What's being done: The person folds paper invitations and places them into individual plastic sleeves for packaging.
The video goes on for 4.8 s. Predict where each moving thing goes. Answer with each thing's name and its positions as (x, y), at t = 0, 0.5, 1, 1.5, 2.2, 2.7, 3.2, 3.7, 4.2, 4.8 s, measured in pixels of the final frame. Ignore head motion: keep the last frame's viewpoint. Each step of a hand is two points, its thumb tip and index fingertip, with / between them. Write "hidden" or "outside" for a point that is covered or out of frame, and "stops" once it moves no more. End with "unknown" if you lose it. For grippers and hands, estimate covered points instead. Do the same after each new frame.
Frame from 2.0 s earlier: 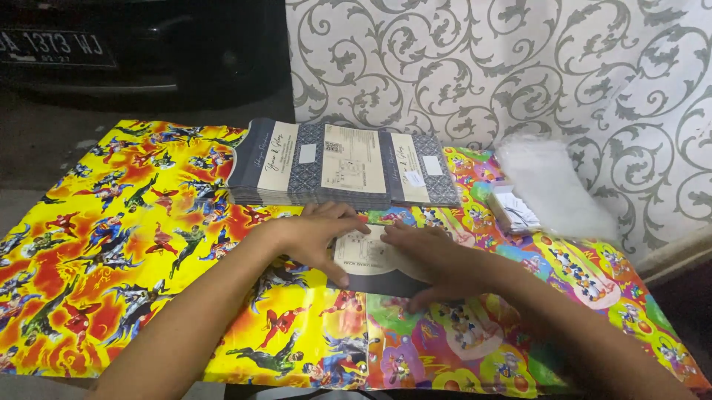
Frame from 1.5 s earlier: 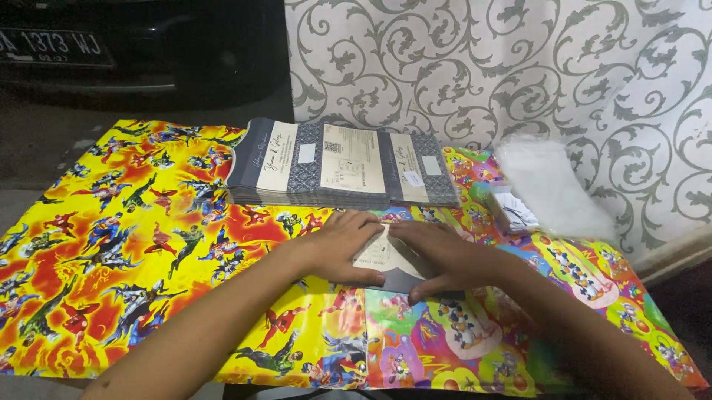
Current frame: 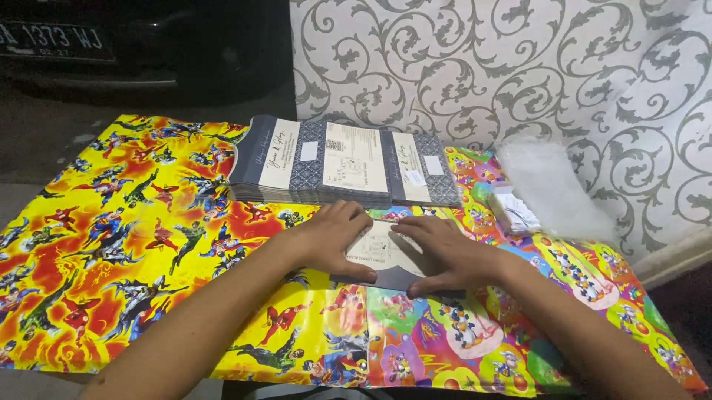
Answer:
left hand: (374, 280)/(370, 226) (386, 277)/(377, 222) (383, 280)/(380, 227) (379, 281)/(378, 229) (374, 280)/(373, 229) (363, 274)/(364, 224) (392, 271)/(389, 227) (394, 270)/(390, 227) (382, 276)/(380, 229) (380, 278)/(378, 229)

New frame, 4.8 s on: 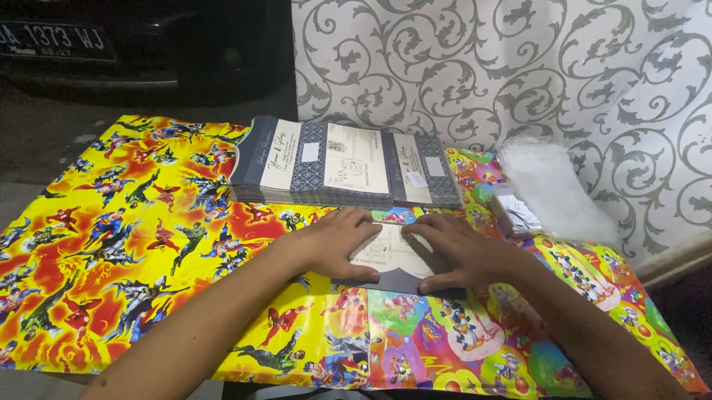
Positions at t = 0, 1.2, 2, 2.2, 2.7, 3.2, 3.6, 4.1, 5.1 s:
navy and cream paper invitation: (397, 258) (398, 258) (398, 252) (400, 229) (409, 264) (399, 262) (403, 261) stops
clear plastic sleeve: hidden hidden hidden hidden hidden hidden hidden (549, 184) (529, 145)
left hand: (381, 278)/(379, 229) (393, 280)/(386, 224) (379, 276)/(370, 214) (375, 255)/(376, 199) (394, 298)/(378, 270) (386, 293)/(382, 237) (386, 291)/(381, 232) (378, 292)/(383, 230) (389, 263)/(380, 234)
right hand: (420, 286)/(407, 229) (408, 287)/(395, 228) (417, 286)/(412, 217) (424, 253)/(423, 200) (429, 258)/(418, 249) (396, 288)/(386, 236) (438, 294)/(418, 225) (549, 177)/(547, 164) (520, 152)/(521, 147)

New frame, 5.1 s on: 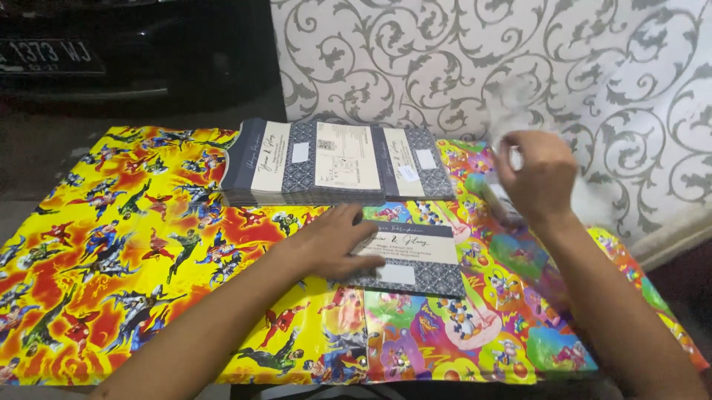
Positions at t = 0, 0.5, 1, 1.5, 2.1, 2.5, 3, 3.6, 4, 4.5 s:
clear plastic sleeve: (514, 139) (399, 220) (396, 258) (400, 281) (402, 286) (404, 287) (403, 279) (395, 280) (396, 280) (393, 286)
left hand: (381, 262)/(372, 234) (378, 209)/(374, 200) (378, 231)/(383, 224) (378, 248)/(380, 212) (380, 237)/(380, 219) (379, 244)/(380, 218) (385, 247)/(383, 225) (375, 222)/(379, 222) (379, 227)/(379, 218) (368, 212)/(368, 223)
right hand: (505, 147)/(507, 142) (411, 246)/(413, 248) (416, 232)/(413, 213) (410, 234)/(406, 223) (418, 230)/(417, 227) (417, 223)/(417, 220) (425, 220)/(421, 217) (417, 217)/(416, 214) (421, 212)/(420, 212) (420, 219)/(416, 220)

